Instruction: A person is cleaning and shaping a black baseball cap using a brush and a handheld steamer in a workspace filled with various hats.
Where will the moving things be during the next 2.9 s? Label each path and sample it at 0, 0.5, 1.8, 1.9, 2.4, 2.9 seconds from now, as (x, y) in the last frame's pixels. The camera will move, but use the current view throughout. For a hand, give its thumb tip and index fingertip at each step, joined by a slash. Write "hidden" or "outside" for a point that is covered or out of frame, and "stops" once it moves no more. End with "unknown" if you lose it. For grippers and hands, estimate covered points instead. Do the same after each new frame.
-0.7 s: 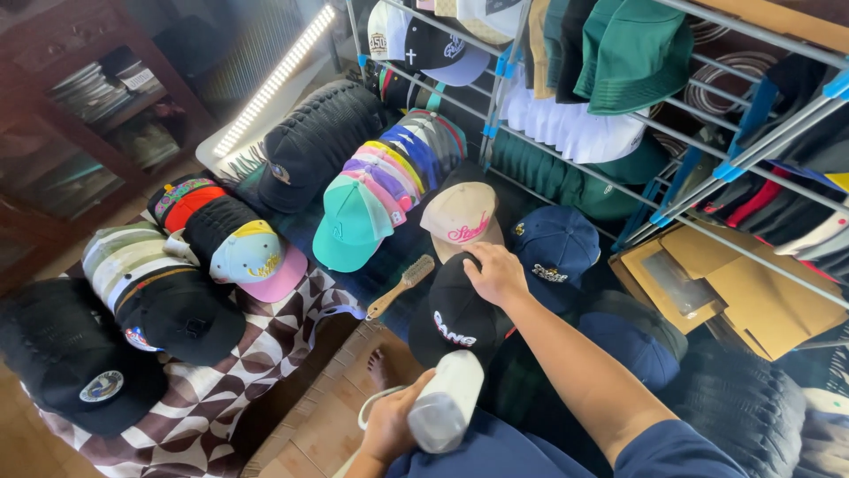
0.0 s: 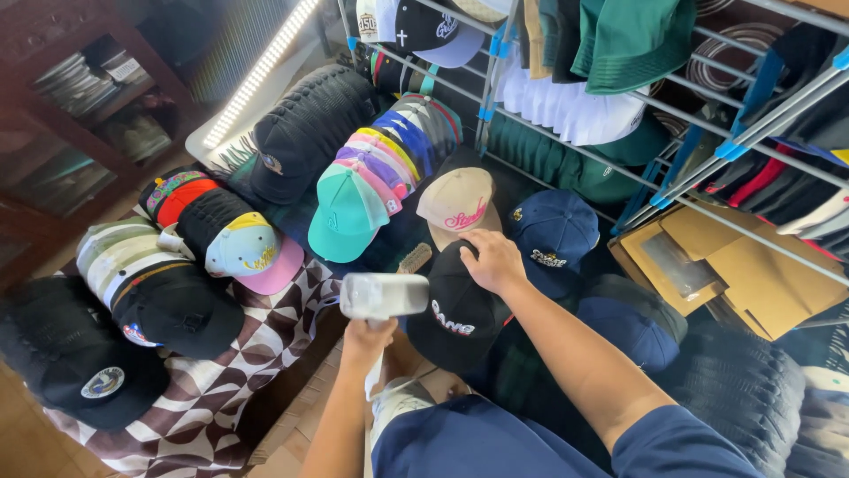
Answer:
white handheld steamer: (383, 297) (385, 325) (399, 360) (384, 348) (387, 313) (559, 315)
left hand: (397, 323)/(386, 322) (394, 350)/(390, 350) (397, 385)/(386, 353) (390, 374)/(378, 357) (414, 337)/(400, 317) (521, 350)/(532, 308)
right hand: (462, 247)/(459, 236) (463, 248)/(460, 235) (463, 245)/(461, 232) (462, 245)/(461, 233) (540, 307)/(538, 292) (542, 337)/(537, 321)

